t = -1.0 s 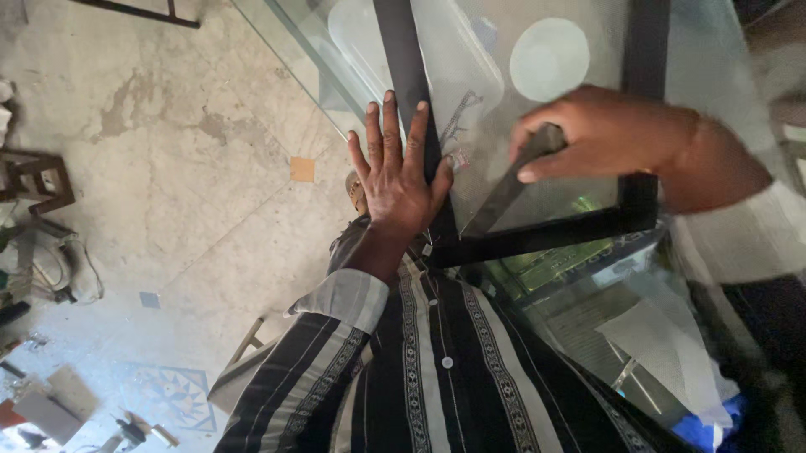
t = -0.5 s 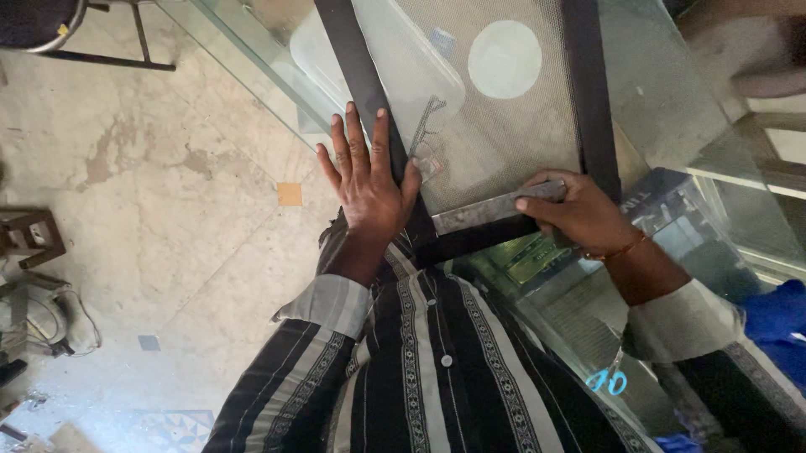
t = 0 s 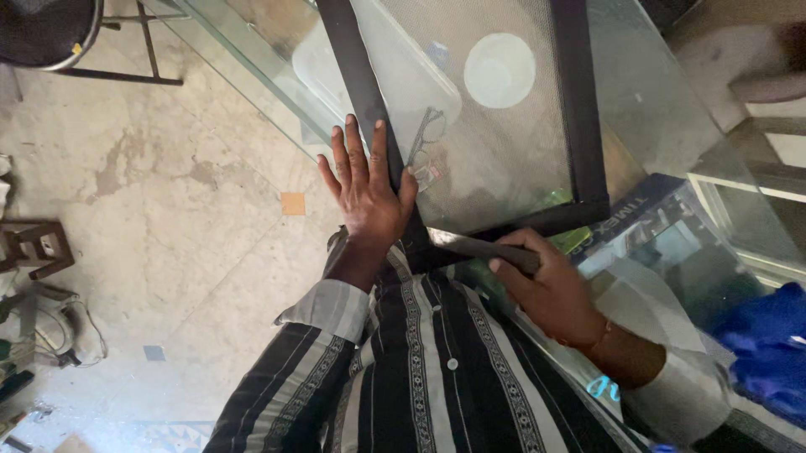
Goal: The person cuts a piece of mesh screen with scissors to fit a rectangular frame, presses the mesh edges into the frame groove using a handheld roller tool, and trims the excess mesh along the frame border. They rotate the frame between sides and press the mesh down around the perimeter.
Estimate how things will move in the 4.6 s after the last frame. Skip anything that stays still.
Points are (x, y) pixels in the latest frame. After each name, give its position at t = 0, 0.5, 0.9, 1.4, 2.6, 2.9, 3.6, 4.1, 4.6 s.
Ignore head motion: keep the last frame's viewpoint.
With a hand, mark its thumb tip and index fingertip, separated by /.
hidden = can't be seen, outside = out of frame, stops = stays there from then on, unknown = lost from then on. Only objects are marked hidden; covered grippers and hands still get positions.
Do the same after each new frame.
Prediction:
flat metal blade tool: (486, 250) (492, 237) (515, 134) (484, 63) (483, 103) (468, 154) outside outside (437, 38)
black rectangular frame with mesh screen: (472, 113) (469, 97) (490, 96) (506, 77) (494, 74) (499, 75) (510, 56) (507, 42) (511, 52)
left hand: (408, 173)/(378, 122) (411, 172)/(381, 120) (387, 108)/(345, 69) (392, 54)/outside (388, 56)/outside (383, 56)/(347, 0) (367, 3)/outside outside outside
right hand: (494, 256)/(496, 248) (495, 244)/(500, 242) (545, 133)/(544, 134) (503, 58)/(508, 69) (499, 101)/(497, 109) (468, 160)/(484, 151) outside outside (438, 17)/(464, 12)

